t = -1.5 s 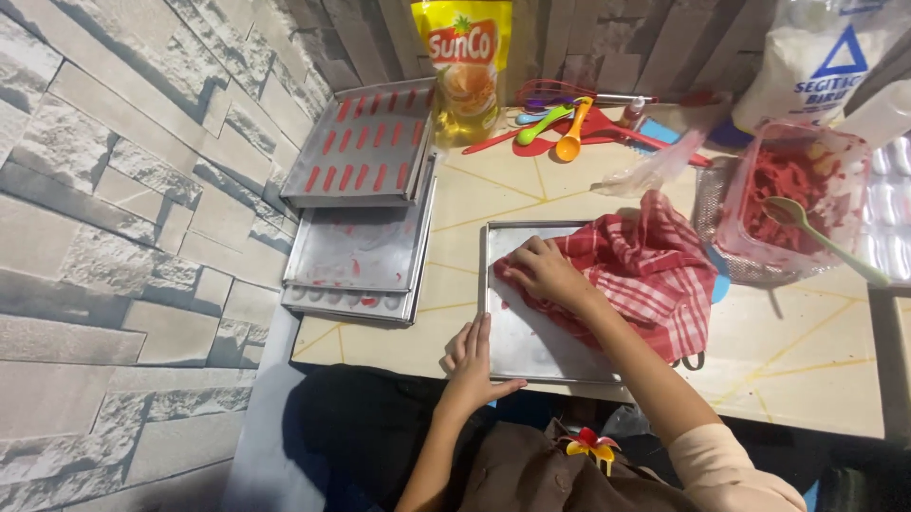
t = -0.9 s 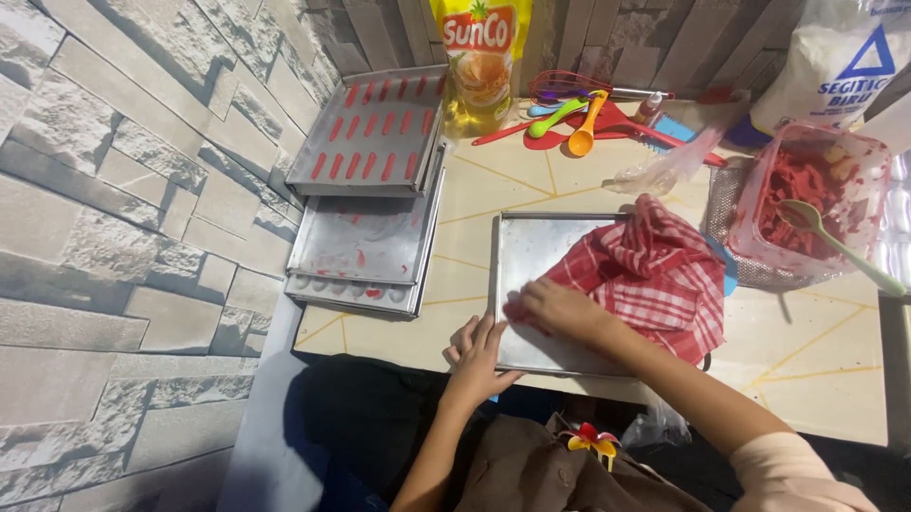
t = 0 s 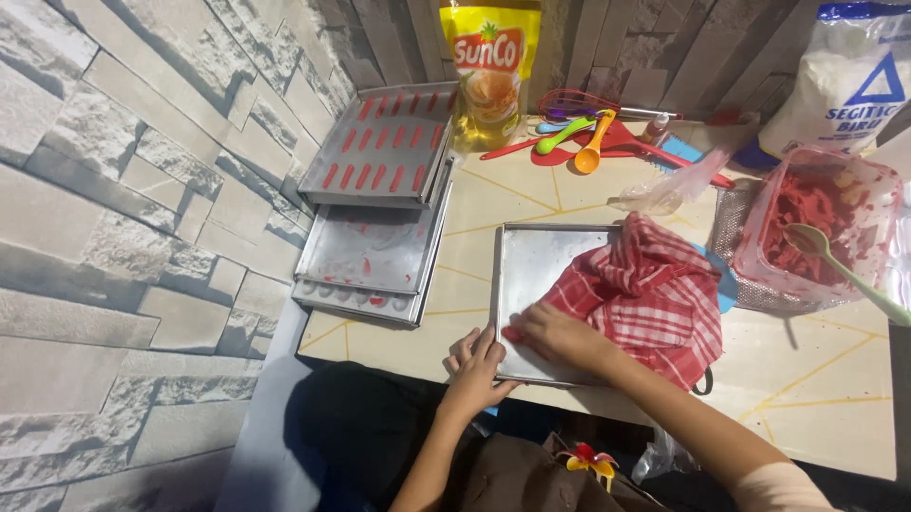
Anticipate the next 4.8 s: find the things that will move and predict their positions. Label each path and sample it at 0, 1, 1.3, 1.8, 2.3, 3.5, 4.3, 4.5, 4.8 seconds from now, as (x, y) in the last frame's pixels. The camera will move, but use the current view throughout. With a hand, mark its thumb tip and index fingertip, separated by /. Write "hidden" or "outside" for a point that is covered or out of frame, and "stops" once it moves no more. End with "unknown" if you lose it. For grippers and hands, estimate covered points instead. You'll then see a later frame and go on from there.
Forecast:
red and white checkered cloth: (643, 299) (652, 293) (635, 302) (647, 282) (633, 306) (637, 305) (633, 289) (627, 299) (628, 282)
right hand: (521, 344)/(515, 333) (538, 314)/(527, 296) (531, 348)/(520, 336) (527, 258)/(529, 243) (525, 363)/(517, 350) (561, 376)/(550, 376) (527, 319)/(523, 308) (522, 338)/(522, 330) (496, 280)/(489, 269)

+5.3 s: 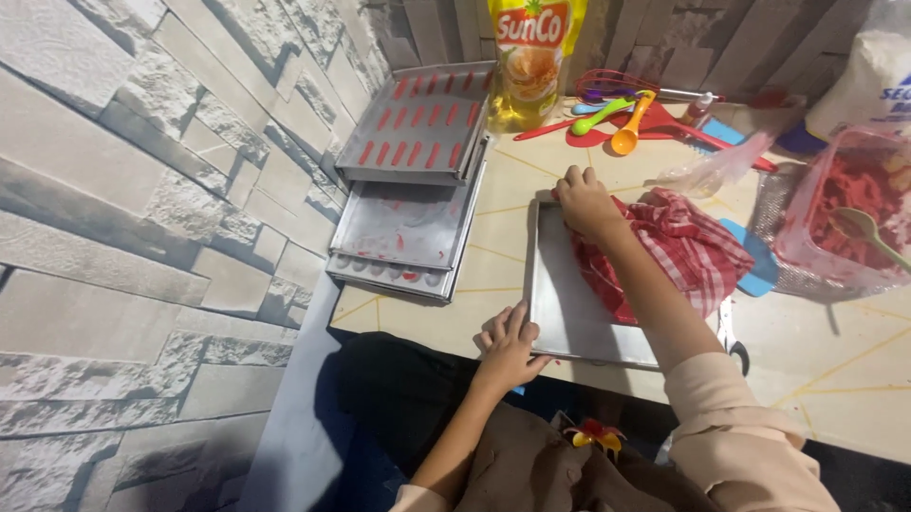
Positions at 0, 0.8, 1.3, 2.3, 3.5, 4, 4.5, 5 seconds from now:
red and white checkered cloth: (663, 253) (896, 241) (703, 276) (701, 269) (711, 252) (707, 271) (680, 251) (704, 254)
left hand: (551, 355)/(533, 338) (551, 356)/(537, 317) (539, 269)/(535, 239) (540, 276)/(545, 247) (539, 277)/(545, 265) (540, 276)/(547, 265) (540, 278)/(544, 273) (542, 278)/(547, 272)
right hand: (566, 195)/(567, 190) (880, 220)/(851, 189) (552, 267)/(554, 252) (580, 303)/(565, 288) (610, 272)/(601, 255) (613, 328)/(599, 315) (554, 238)/(546, 217) (580, 245)/(578, 219)

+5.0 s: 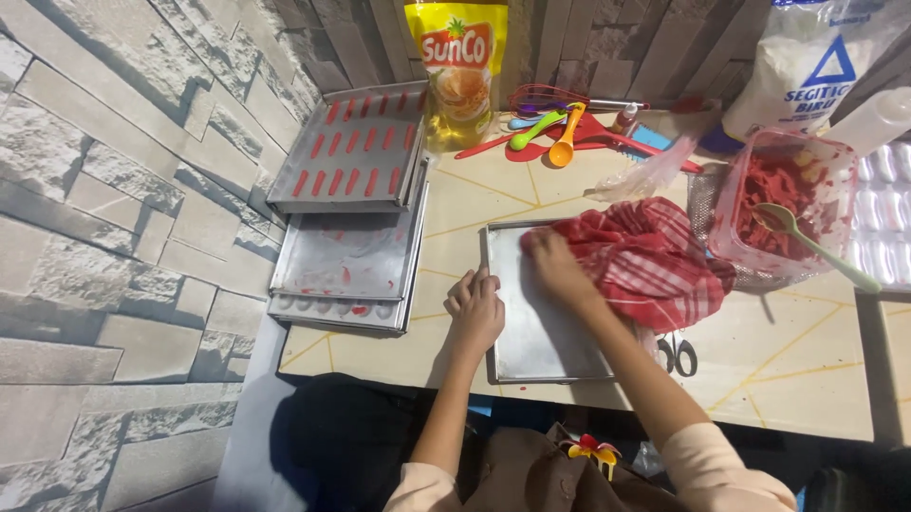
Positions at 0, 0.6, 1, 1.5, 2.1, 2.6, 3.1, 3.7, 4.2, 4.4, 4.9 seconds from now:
red and white checkered cloth: (643, 260) (650, 256) (632, 283) (636, 262) (651, 263) (623, 277) (625, 273) (628, 263) (632, 262) (623, 255) (616, 285)
left hand: (494, 298)/(498, 292) (493, 297)/(495, 291) (491, 298)/(496, 290) (490, 295)/(485, 271) stops
right hand: (527, 261)/(523, 235) (552, 241)/(543, 226) (537, 351)/(522, 341) (514, 268)/(504, 250) (580, 271)/(573, 253) (534, 347)/(521, 334) (519, 321)/(509, 301) (511, 264)/(504, 243) (538, 297)/(528, 281) (515, 250)/(512, 233) (515, 357)/(504, 349)

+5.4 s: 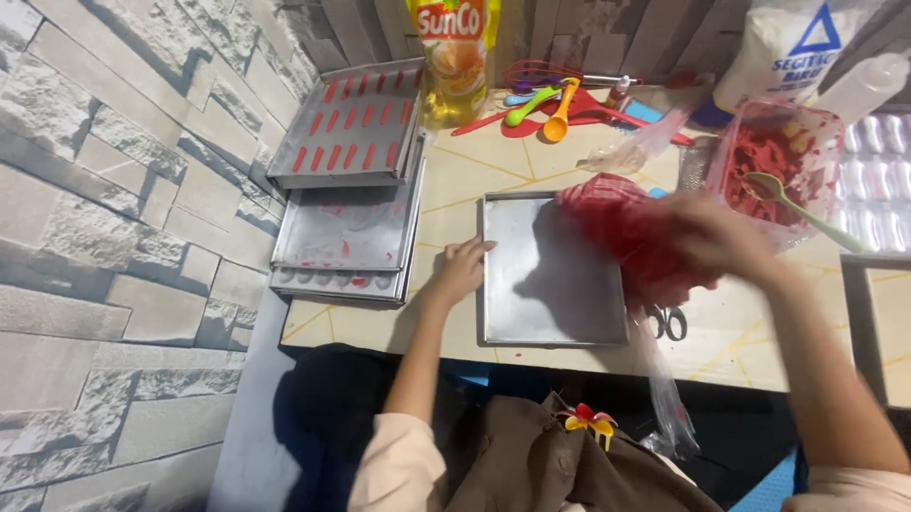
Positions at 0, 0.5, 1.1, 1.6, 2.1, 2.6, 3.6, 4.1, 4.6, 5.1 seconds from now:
red and white checkered cloth: (638, 235) (842, 183) (786, 188) (649, 227) (626, 218) (605, 232) (615, 225) (612, 238) (606, 232) (614, 227)
empty metal baking tray: (552, 269) (541, 276) (527, 247) (536, 255) (546, 271) stops
left hand: (474, 264)/(494, 246) (475, 299)/(473, 276) (509, 304)/(505, 288) (467, 278)/(456, 255) (475, 282)/(470, 263) (474, 280)/(471, 260) (476, 282)/(472, 260) (478, 282)/(475, 272) (475, 279)/(473, 255) (476, 280)/(474, 262)
right hand: (673, 231)/(639, 221) outside (893, 109)/(896, 82) (587, 210)/(581, 189) (511, 228)/(508, 213) (516, 292)/(507, 280) (506, 241)/(506, 220) (512, 290)/(507, 273) (499, 274)/(489, 261) (493, 236)/(489, 217)

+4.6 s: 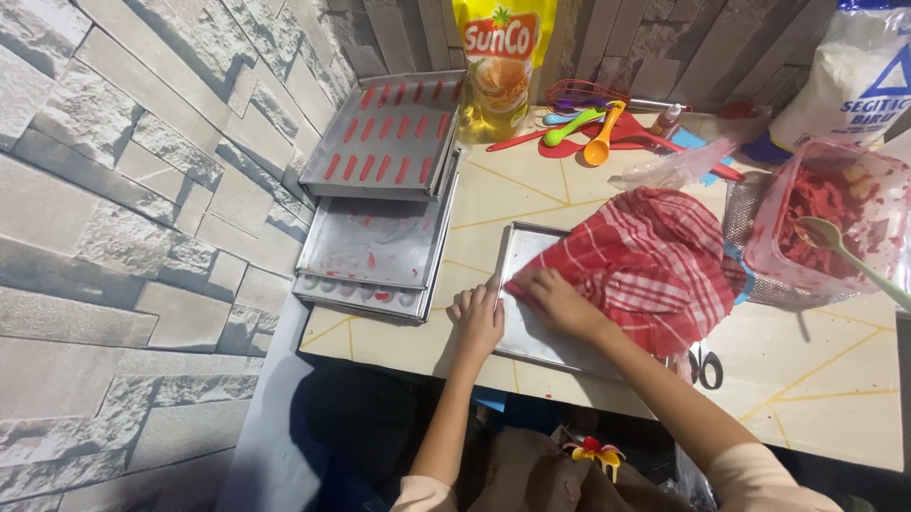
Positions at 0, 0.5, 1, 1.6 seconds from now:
right hand: (526, 300)/(516, 285) (522, 258)/(519, 238) (524, 292)/(518, 277) (531, 319)/(517, 299)

